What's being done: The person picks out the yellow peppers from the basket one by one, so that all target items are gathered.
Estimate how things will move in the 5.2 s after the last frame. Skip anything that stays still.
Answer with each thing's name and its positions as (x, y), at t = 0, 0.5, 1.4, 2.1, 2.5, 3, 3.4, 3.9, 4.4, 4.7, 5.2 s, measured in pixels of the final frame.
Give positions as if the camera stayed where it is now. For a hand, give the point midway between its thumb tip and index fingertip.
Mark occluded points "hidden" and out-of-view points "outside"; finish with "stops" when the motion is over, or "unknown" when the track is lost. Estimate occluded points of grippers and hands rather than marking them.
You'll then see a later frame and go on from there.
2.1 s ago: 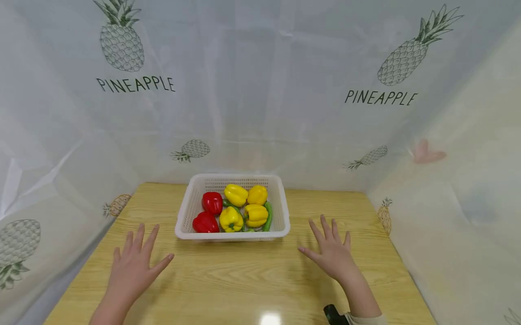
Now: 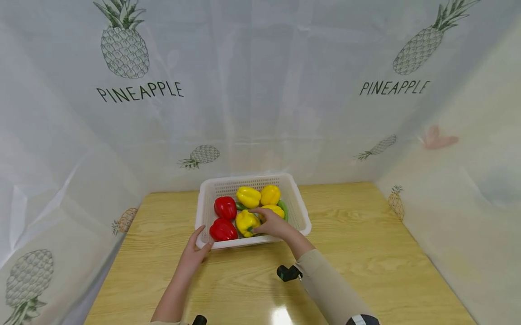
yellow bell pepper: (247, 223) (245, 224) (246, 221) (246, 222) (250, 218) (263, 218) (275, 220) (286, 223) (307, 221) (318, 215) (330, 217)
right hand: (250, 224) (241, 227) (243, 231) (246, 222) (249, 215) (264, 215) (277, 220) (292, 229) (314, 230) (325, 225) (338, 223)

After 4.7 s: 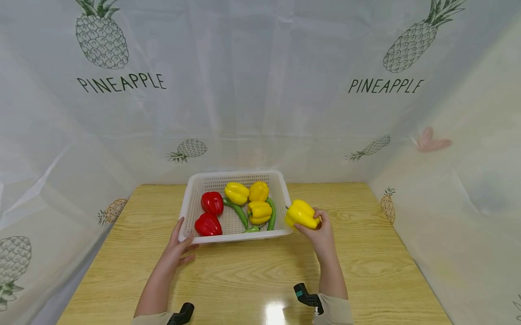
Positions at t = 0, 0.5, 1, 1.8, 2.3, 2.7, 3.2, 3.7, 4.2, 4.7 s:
white plastic basket: (236, 207) (236, 206) (236, 206) (236, 208) (228, 213) (221, 219) stops
yellow bell pepper: (302, 215) (315, 217) (311, 226) (307, 228) (307, 229) (307, 229) (303, 225) (299, 217) (296, 213) (295, 208)
left hand: (185, 229) (186, 230) (185, 229) (184, 231) (175, 237) (164, 245) stops
right hand: (308, 225) (322, 223) (316, 231) (310, 225) (309, 226) (308, 225) (305, 221) (301, 216) (299, 210) (297, 205)

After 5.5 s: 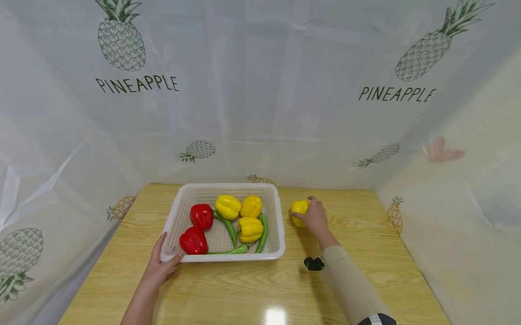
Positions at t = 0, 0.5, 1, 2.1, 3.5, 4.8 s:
yellow bell pepper: (250, 229) (250, 229) (250, 229) (248, 230) (252, 235) (277, 224)
right hand: (303, 208) (293, 200) (265, 209) (246, 232) (249, 240) (279, 221)

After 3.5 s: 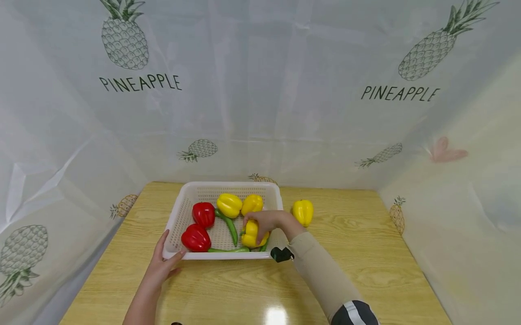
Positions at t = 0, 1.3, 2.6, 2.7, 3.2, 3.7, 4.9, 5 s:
yellow bell pepper: (254, 233) (282, 218) (321, 225) (322, 225) (326, 228) (325, 228) (324, 217) (324, 217)
right hand: (251, 239) (280, 220) (323, 221) (323, 221) (328, 228) (328, 226) (327, 216) (327, 215)

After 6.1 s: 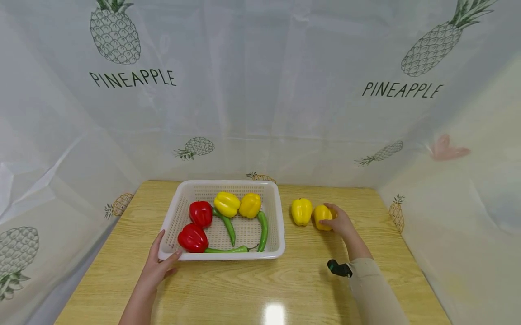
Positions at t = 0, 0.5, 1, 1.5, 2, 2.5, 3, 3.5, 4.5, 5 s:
yellow bell pepper: (227, 204) (227, 204) (227, 204) (227, 204) (227, 204) (227, 204) (227, 204) (227, 204) (226, 212) (224, 220)
right hand: (326, 215) (325, 209) (302, 200) (276, 201) (258, 204) (242, 212) (234, 210) (230, 210) (230, 218) (230, 223)

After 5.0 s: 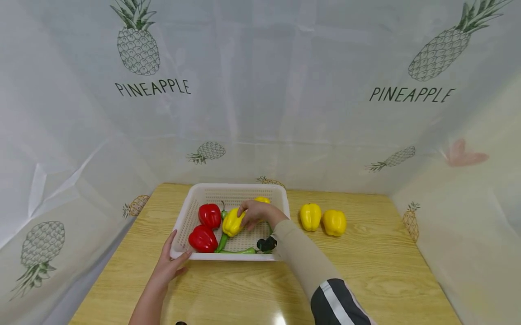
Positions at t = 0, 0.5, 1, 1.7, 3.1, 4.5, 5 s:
yellow bell pepper: (234, 222) (235, 226) (234, 228) (241, 234) (258, 231) (322, 227) (341, 231)
right hand: (239, 224) (238, 227) (236, 226) (244, 233) (257, 229) (323, 226) (344, 228)

